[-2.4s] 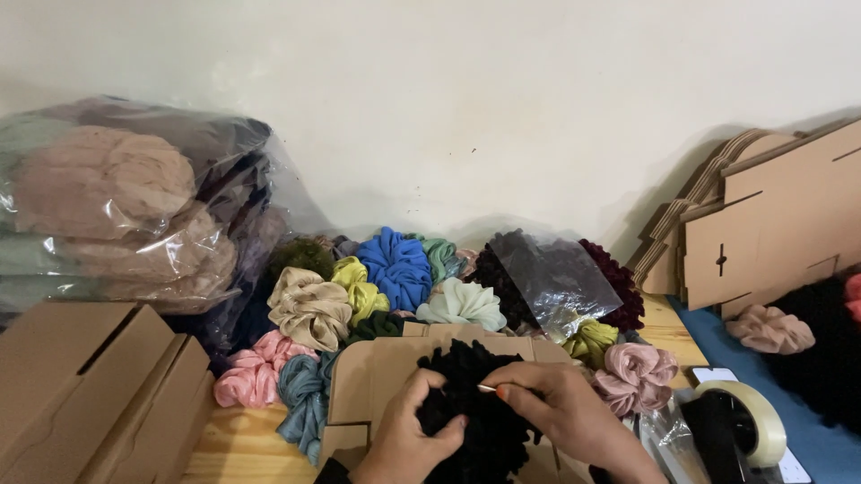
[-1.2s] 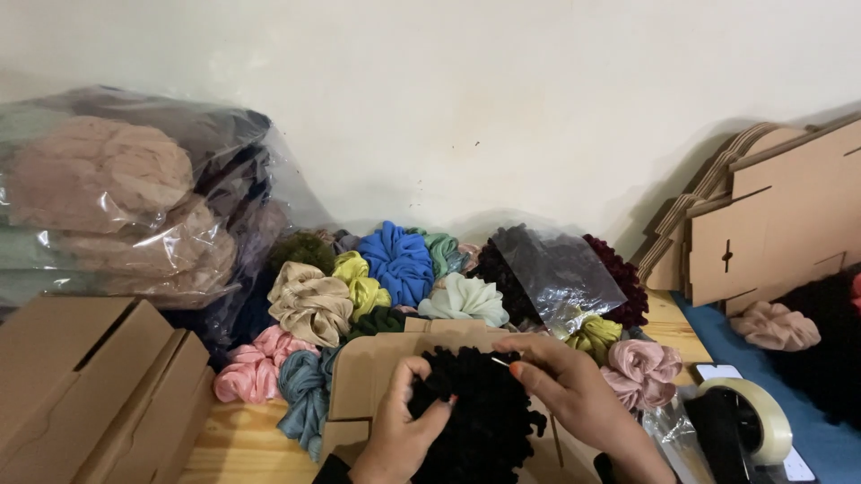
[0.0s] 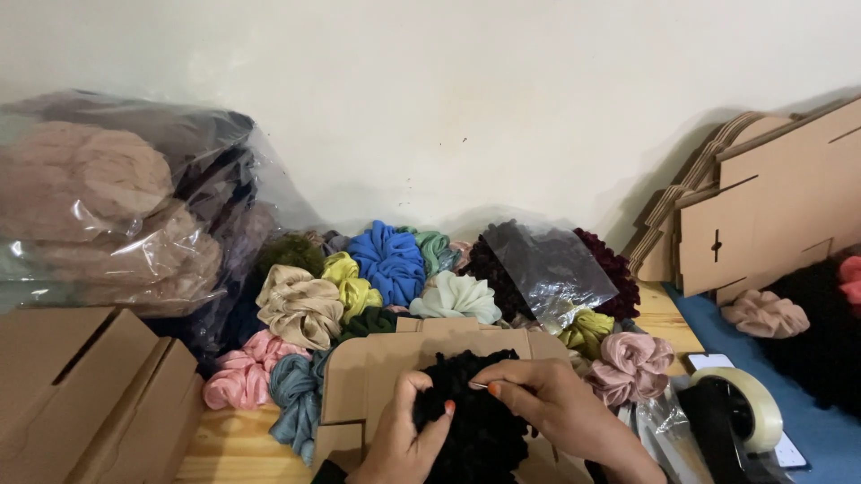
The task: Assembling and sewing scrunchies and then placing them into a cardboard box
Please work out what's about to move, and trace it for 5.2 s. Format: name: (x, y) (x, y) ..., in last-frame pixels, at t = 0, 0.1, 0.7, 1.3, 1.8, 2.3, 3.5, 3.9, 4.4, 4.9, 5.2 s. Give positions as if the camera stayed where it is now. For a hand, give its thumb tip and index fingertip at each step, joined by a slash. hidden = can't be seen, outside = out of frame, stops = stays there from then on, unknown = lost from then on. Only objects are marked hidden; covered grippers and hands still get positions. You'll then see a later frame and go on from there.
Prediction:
black thread snips: (487, 386) (485, 385) (485, 381) (472, 391) (488, 387) (506, 381) (488, 384) stops
left hand: (447, 401)/(432, 395) (446, 401)/(431, 391) (445, 402)/(449, 370) (453, 396)/(444, 366) (449, 403)/(433, 364) (443, 422)/(456, 406) (442, 400)/(421, 408) (441, 404)/(436, 352) (438, 410)/(455, 394) (441, 414)/(458, 405) (433, 407)/(445, 396)
right hand: (495, 383)/(468, 384) (492, 383)/(469, 383) (493, 378)/(469, 367) (477, 389)/(454, 377) (491, 385)/(471, 381) (516, 376)/(491, 369) (497, 378)/(470, 375) (499, 384)/(479, 384) (498, 383)/(477, 377) (494, 381)/(479, 389) (500, 379)/(478, 381)

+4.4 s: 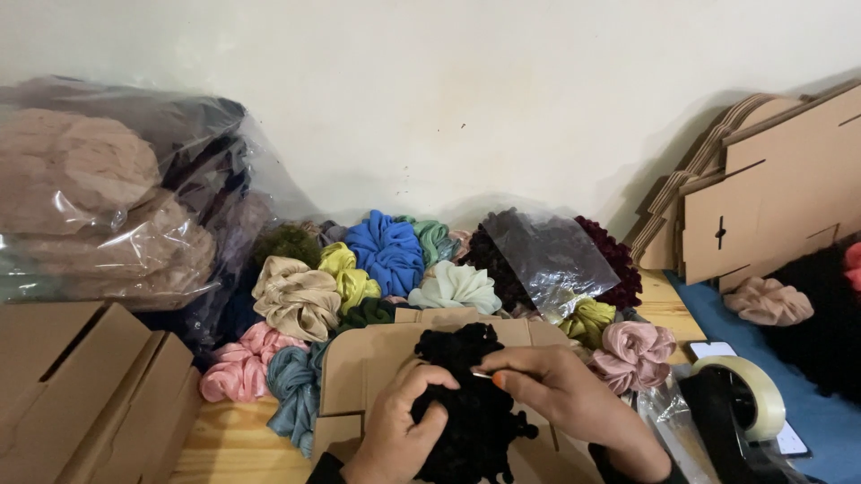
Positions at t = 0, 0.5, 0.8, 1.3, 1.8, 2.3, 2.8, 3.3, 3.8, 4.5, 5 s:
black thread snips: (490, 375) (487, 376) (492, 373) (497, 372) (490, 377) (500, 371) (490, 395) (494, 379) stops
left hand: (437, 401)/(454, 385) (440, 405)/(457, 396) (432, 399)/(444, 388) (450, 399)/(458, 354) (448, 401)/(457, 393) (447, 398)/(448, 368) (447, 401)/(463, 370) (447, 403)/(456, 372) (442, 402)/(452, 398) (451, 401)/(431, 411) (454, 405)/(461, 397)

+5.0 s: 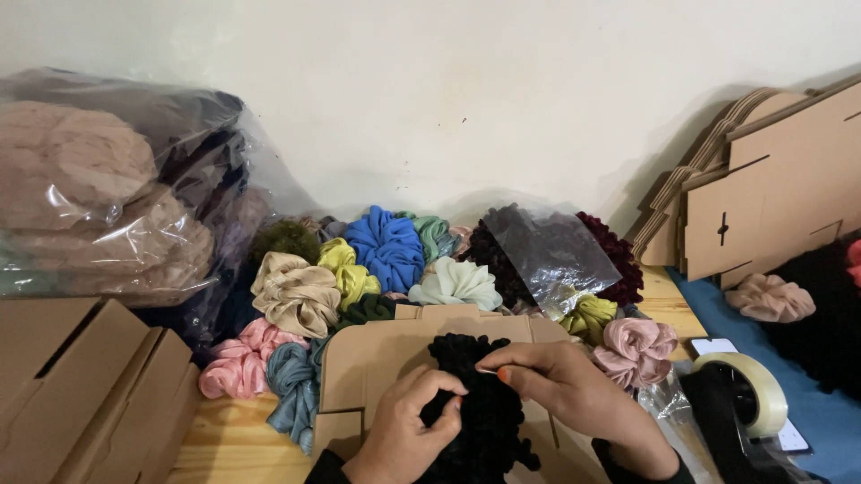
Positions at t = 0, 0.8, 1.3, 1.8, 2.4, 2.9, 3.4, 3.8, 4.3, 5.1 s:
black thread snips: (495, 372) (489, 371) (495, 374) (487, 401) (484, 385) (491, 370) (489, 377) (487, 376) (497, 377) (494, 380)
left hand: (455, 402)/(462, 393) (425, 390)/(453, 379) (449, 383)/(421, 387) (433, 373)/(414, 384) (429, 372)/(417, 378) (421, 381)/(419, 363) (418, 389)/(427, 377) (424, 398)/(438, 387) (452, 387)/(423, 390) (441, 392)/(440, 379)
right hand: (504, 368)/(479, 365) (496, 369)/(472, 365) (502, 370)/(481, 370) (494, 394)/(466, 395) (492, 380)/(467, 381) (499, 367)/(474, 361) (495, 373)/(473, 374) (494, 372)/(472, 372) (505, 372)/(483, 374) (503, 375)/(479, 377)

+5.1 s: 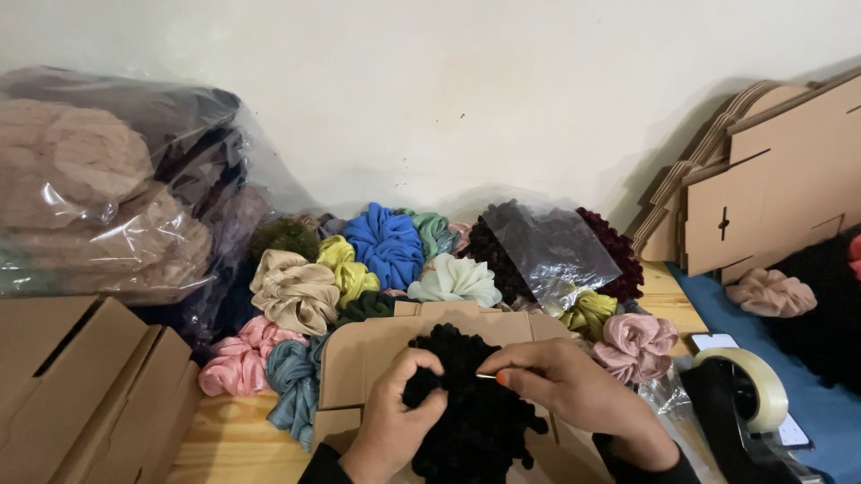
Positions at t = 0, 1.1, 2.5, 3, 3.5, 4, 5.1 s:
black fluffy scrunchie: (471, 406) (469, 404) (466, 402) (449, 399) (369, 419) (427, 444) (489, 478)
black thread snips: (494, 376) (477, 380) (488, 369) (539, 348) (620, 418) (627, 434) outside
left hand: (441, 390)/(439, 376) (441, 389)/(445, 336) (440, 379)/(417, 379) (409, 360)/(399, 353) (302, 404)/(292, 385) (362, 411)/(353, 375) outside/(426, 433)
right hand: (502, 372)/(478, 374) (490, 377)/(463, 371) (492, 366)/(473, 366) (544, 350)/(528, 340) (609, 418)/(612, 404) (616, 436)/(615, 410) (574, 482)/(532, 411)

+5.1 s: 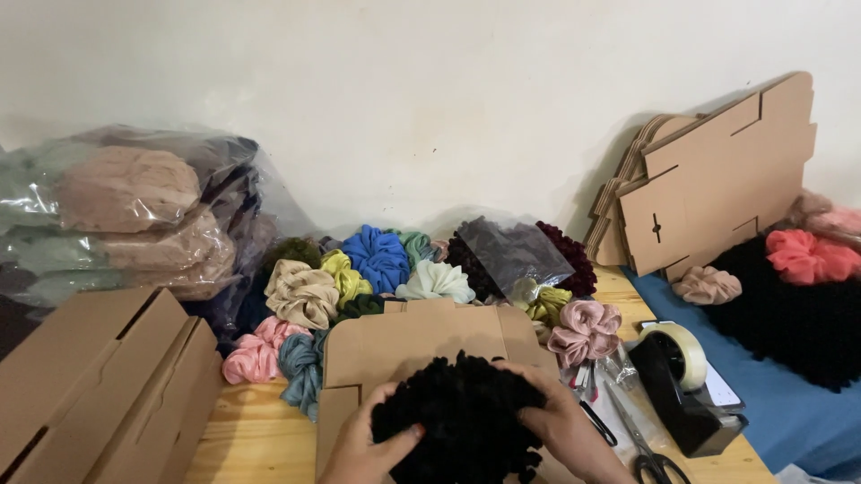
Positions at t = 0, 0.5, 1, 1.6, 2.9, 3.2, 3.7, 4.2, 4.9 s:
black fluffy scrunchie: (460, 419) (453, 430) (465, 445) (476, 451) (478, 449) (476, 447) (475, 445) (455, 449) (456, 451)
flat cardboard box blank: (437, 360) (437, 360) (437, 360) (437, 360) (436, 391) stops
left hand: (419, 425)/(410, 389) outside/(421, 381) (454, 478)/(453, 426) outside/(450, 425) outside/(453, 424) outside/(456, 424) outside/(464, 413) outside/(297, 470) outside/(366, 482)
right hand: (528, 419)/(493, 369) (495, 480)/(474, 378) outside/(468, 405) outside outside outside/(481, 476) outside outside outside

